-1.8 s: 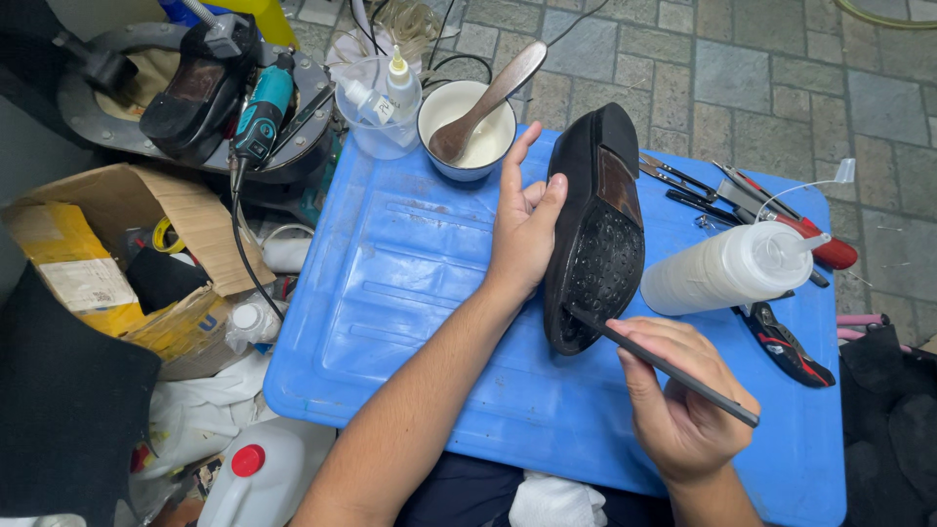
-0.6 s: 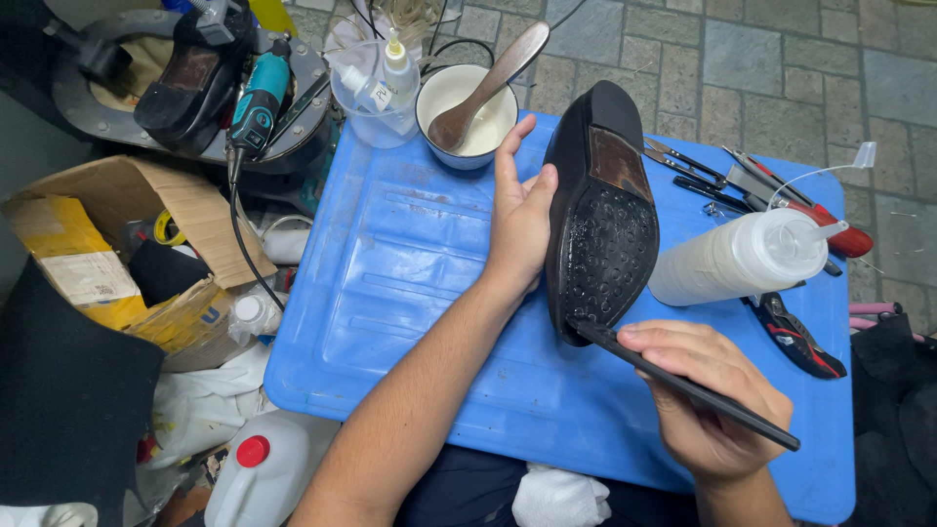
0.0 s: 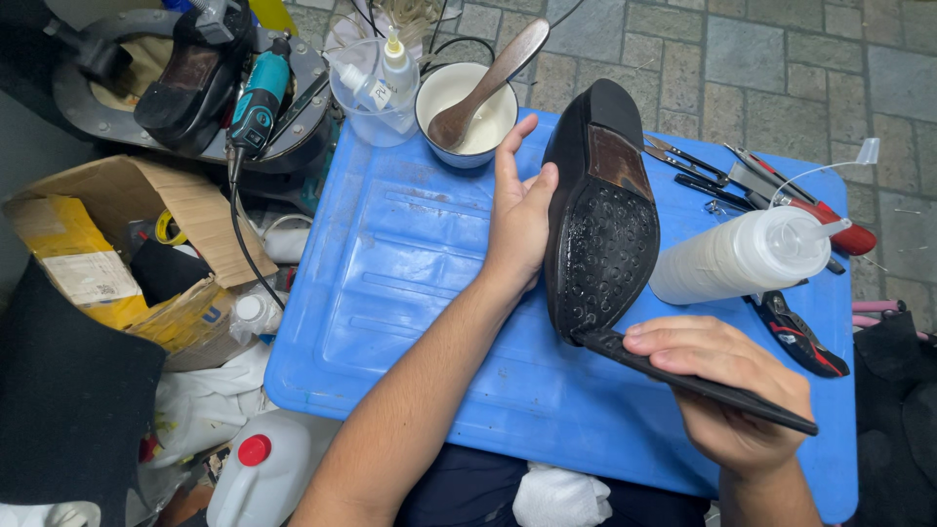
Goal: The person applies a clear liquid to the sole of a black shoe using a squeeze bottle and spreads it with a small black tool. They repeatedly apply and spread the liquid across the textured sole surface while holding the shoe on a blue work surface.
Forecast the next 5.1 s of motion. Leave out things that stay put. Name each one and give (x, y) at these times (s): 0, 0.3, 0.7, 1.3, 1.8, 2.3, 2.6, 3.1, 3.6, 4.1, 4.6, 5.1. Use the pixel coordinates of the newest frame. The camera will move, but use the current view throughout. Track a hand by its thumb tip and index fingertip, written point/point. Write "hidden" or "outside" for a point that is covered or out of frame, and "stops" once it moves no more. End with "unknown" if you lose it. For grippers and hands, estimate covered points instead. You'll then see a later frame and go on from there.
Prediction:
flat black spreading tool: (694, 384) (673, 382) (718, 377) (712, 392) (711, 391) (703, 390) (727, 379) (701, 330) (720, 315) (721, 313) (701, 353) (663, 339)
left hand: (556, 166)/(531, 114) (553, 166)/(532, 116) (553, 166)/(530, 113) (554, 166)/(530, 115) (556, 167)/(534, 116) (556, 168)/(534, 117) (555, 166)/(533, 118) (558, 167)/(535, 117) (564, 169)/(541, 116) (563, 172)/(541, 120) (558, 174)/(534, 128) (556, 190)/(536, 139)
right hand: (646, 362)/(656, 350) (633, 366)/(641, 351) (674, 360)/(676, 344) (673, 383)/(672, 360) (674, 382)/(673, 363) (675, 384)/(674, 365) (692, 362)/(699, 347) (680, 332)/(684, 322) (688, 316)/(695, 303) (688, 307)/(696, 299) (675, 348)/(680, 350) (650, 339)/(656, 332)

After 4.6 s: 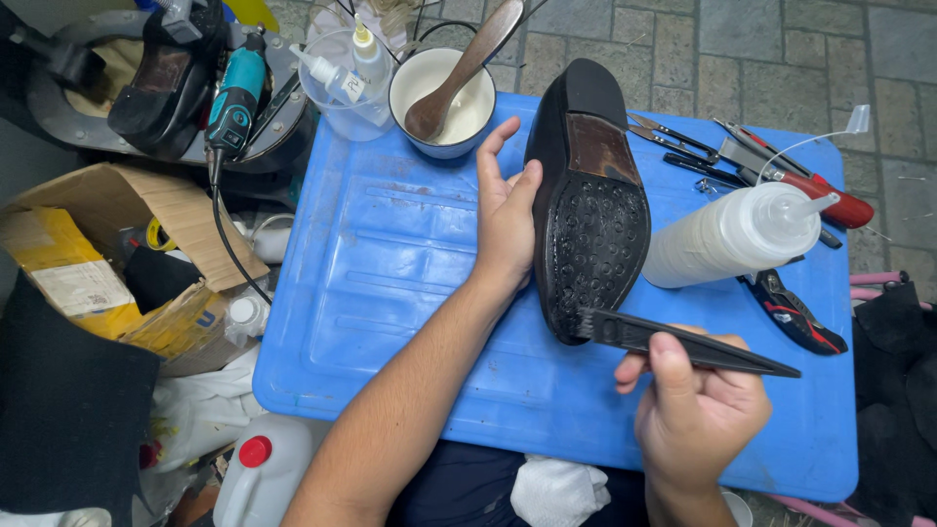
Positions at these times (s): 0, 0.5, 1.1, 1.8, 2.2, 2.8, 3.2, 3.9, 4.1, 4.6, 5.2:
black shoe with textured sole: (589, 202) (589, 208) (559, 236) (563, 232) (579, 235) stops
flat black spreading tool: (688, 346) (651, 332) (708, 374) (728, 322) (767, 317) (730, 343) (764, 348) (752, 337) (754, 326) (672, 361) (672, 397)
large white squeeze bottle: (732, 234) (732, 234) (732, 234) (762, 247) (765, 251) (708, 280) (751, 285) (746, 272) (754, 261) (701, 270) (733, 228)
left hand: (538, 165)/(513, 119) (538, 182)/(517, 130) (526, 206)/(528, 155) (521, 204)/(521, 173) (541, 217)/(539, 195) (536, 216)/(534, 194) (533, 215)/(529, 203) stops
right hand: (662, 342)/(667, 344) (637, 332)/(644, 325) (725, 359)/(732, 351) (826, 254)/(752, 225) (702, 289)/(735, 236) (649, 315)/(680, 271) (687, 314)/(731, 270) (685, 296)/(725, 255) (706, 289)/(724, 253) (755, 264)/(684, 250) (689, 335)/(647, 329)

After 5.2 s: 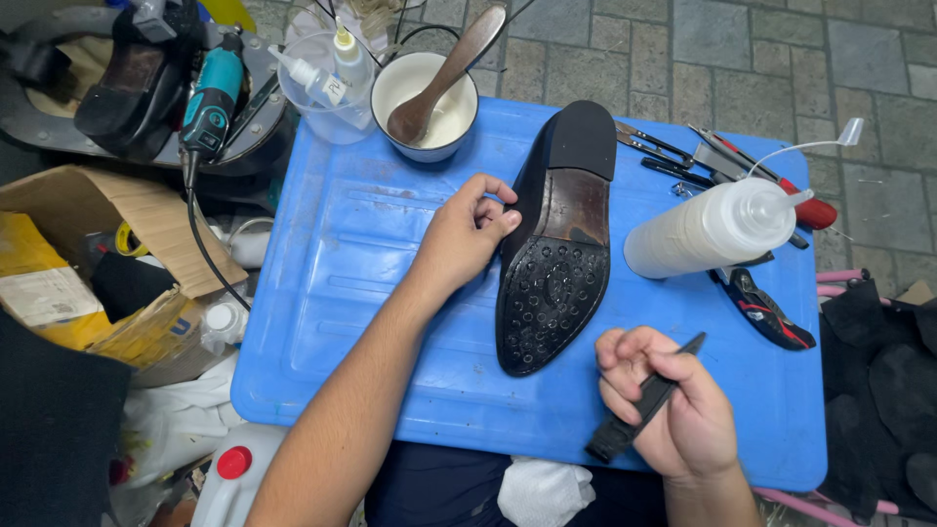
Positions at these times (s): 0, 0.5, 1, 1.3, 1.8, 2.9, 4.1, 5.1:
flat black spreading tool: (647, 398) (631, 333) (593, 379) (614, 336) (640, 334) (576, 342) (601, 294) (645, 286)
right hand: (663, 338)/(623, 332) (619, 334)/(630, 306) (576, 375)/(580, 353) (604, 332)/(611, 308) (617, 333)/(623, 317) (553, 345)/(551, 322) (599, 305)/(578, 287) (648, 299)/(617, 286)

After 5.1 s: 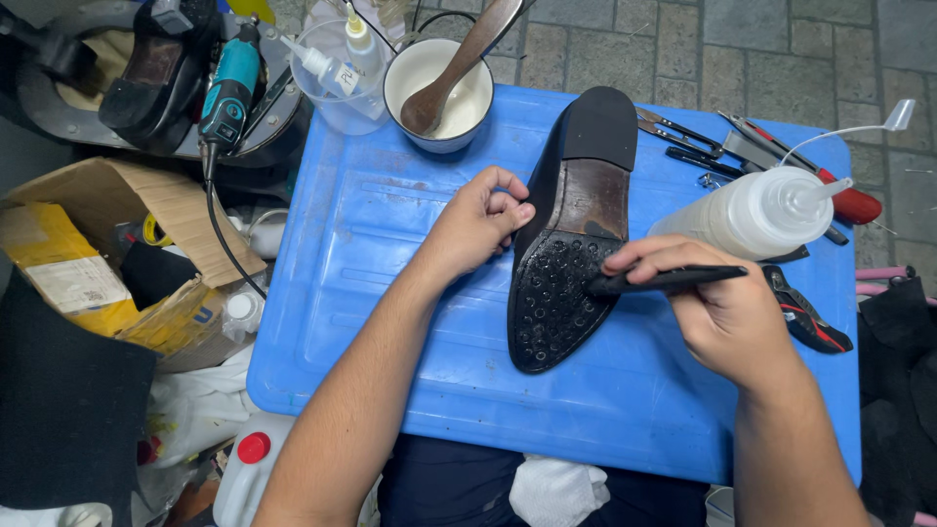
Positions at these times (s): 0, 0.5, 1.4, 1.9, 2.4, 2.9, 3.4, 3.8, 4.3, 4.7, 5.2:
flat black spreading tool: (666, 278) (659, 265) (671, 289) (613, 300) (592, 319) (610, 347) (632, 358) (568, 362) (597, 392) (603, 400) (621, 299)
right hand: (671, 292)/(637, 278) (662, 275)/(632, 262) (681, 301)/(648, 283) (622, 307)/(592, 290) (583, 324)/(574, 306) (594, 351)/(591, 331) (617, 362)/(607, 346) (548, 359)/(546, 341) (573, 388)/(573, 373) (586, 392)/(576, 378) (595, 305)/(598, 290)

